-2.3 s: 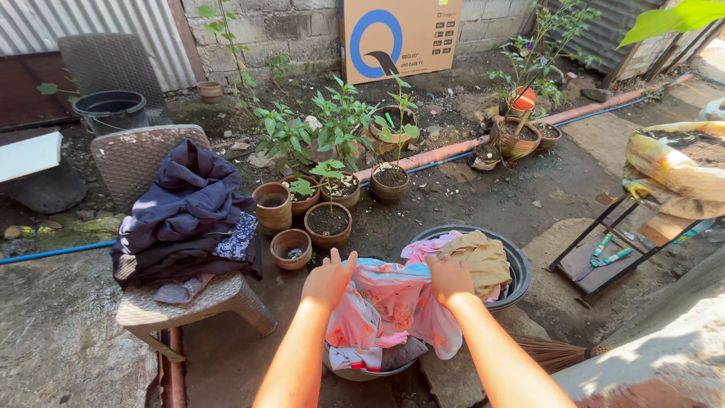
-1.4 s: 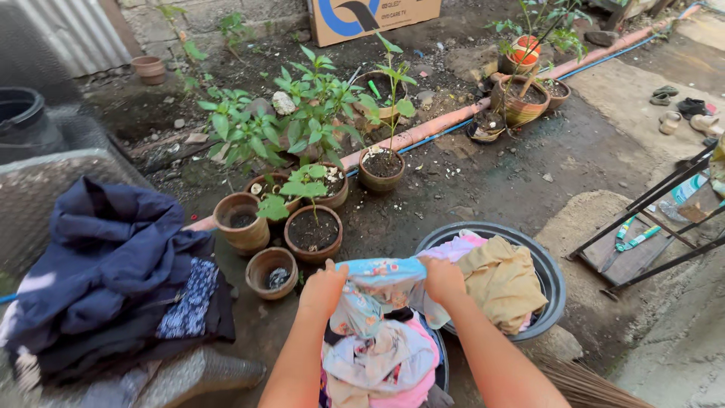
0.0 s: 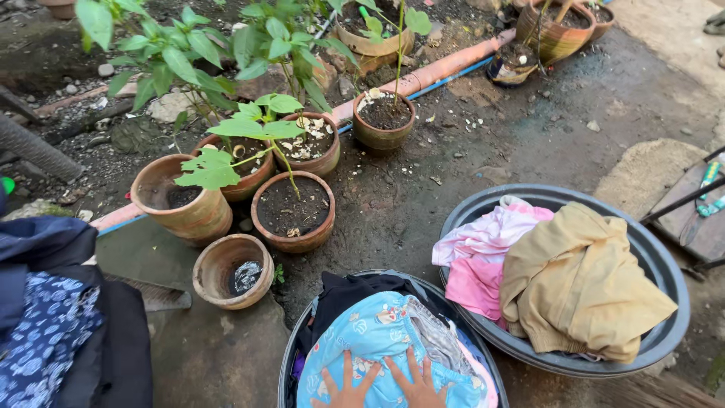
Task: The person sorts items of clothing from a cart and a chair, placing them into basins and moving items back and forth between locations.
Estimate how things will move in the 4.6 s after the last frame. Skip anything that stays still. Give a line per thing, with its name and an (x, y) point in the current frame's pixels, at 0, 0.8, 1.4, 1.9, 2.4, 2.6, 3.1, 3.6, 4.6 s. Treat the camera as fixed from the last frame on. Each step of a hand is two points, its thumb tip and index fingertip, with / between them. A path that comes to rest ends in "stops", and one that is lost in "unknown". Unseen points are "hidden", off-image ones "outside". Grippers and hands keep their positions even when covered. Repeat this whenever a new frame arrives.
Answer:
light blue and pink printed garment: (374, 343) outside outside hidden hidden hidden hidden hidden hidden
left hand: (373, 392)/(367, 357) outside unknown
right hand: (394, 395)/(386, 363) outside outside unknown

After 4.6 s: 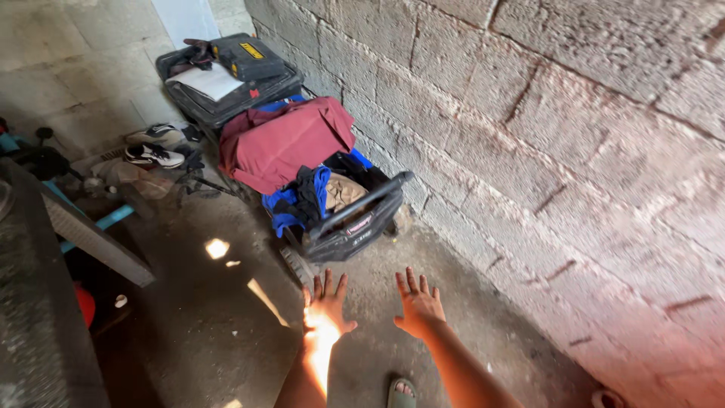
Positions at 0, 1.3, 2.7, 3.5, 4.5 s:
black garment: (307, 195) (307, 195) (307, 195) (321, 217) (291, 189)
left hand: (353, 326)/(342, 273) (326, 209)/(301, 176) (337, 203)/(302, 186) (331, 225)/(329, 227) (270, 215)/(269, 212)
right hand: (397, 324)/(399, 273) (363, 203)/(353, 169) (341, 192)/(318, 179) (340, 204)/(335, 205) (292, 172)/(280, 177)

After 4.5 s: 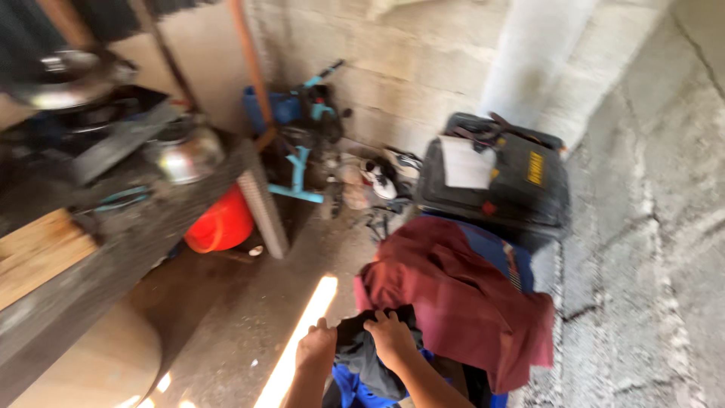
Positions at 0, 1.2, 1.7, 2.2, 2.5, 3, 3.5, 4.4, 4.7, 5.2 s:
black garment: (368, 346) outside outside outside outside outside outside outside outside outside
left hand: (326, 344)/(329, 340) outside outside outside unknown
right hand: (380, 338)/(368, 327) outside outside outside outside unknown

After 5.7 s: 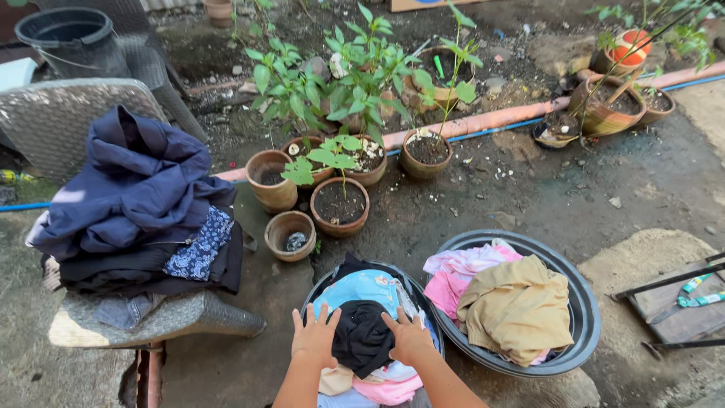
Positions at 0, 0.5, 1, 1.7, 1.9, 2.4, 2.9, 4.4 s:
left hand: (332, 368)/(337, 308) (332, 360)/(332, 299) (271, 407)/(231, 351) outside outside unknown
right hand: (394, 360)/(382, 315) (389, 343)/(375, 299) (316, 353)/(287, 314) outside outside unknown

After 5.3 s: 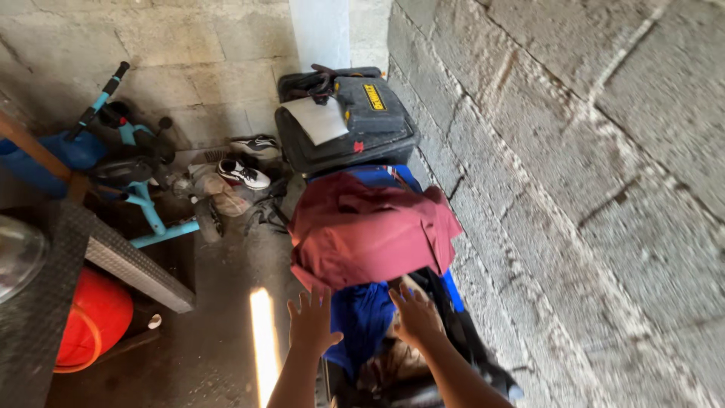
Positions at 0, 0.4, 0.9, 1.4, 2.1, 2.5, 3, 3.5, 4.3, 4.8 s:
royal blue garment: (360, 323) (360, 323) (360, 323) (360, 323) (352, 305) (346, 300) (277, 354) outside outside hidden
left hand: (339, 338)/(325, 285) (356, 318)/(333, 270) (353, 333)/(341, 298) (341, 307)/(340, 296) (333, 310)/(328, 292) (318, 303)/(310, 285) (240, 378)/(216, 362) outside unknown
right hand: (396, 328)/(393, 289) (397, 311)/(386, 278) (381, 324)/(365, 297) (372, 310)/(359, 294) (378, 302)/(375, 297) (378, 289)/(366, 272) (294, 315)/(275, 308) outside outside unknown

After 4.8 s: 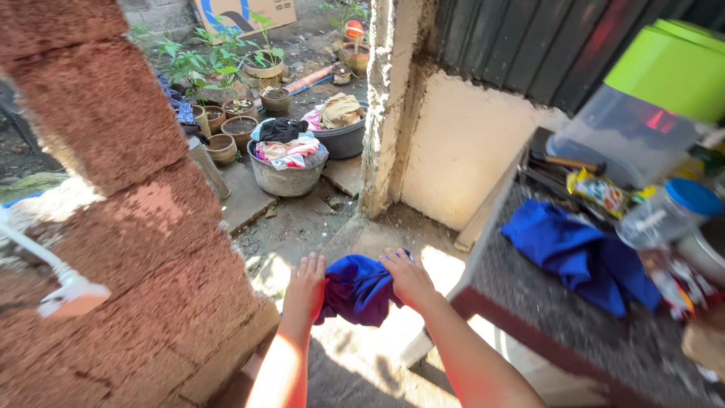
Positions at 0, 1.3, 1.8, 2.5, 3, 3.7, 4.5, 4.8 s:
royal blue garment: (357, 289) (330, 145) (323, 122) (305, 97) (299, 86) (294, 114) (299, 134) (303, 134)
left hand: (326, 279)/(321, 255) (308, 131)/(302, 116) (303, 111)/(295, 99) (285, 84)/(278, 76) (279, 73)/(274, 68) (283, 116)/(279, 110) (295, 128)/(291, 121) (297, 133)/(293, 125)
right hand: (400, 281)/(385, 263) (353, 123)/(343, 116) (344, 99)/(332, 94) (326, 77)/(316, 72) (320, 70)/(312, 64) (316, 111)/(310, 99) (313, 133)/(304, 125) (314, 134)/(305, 126)

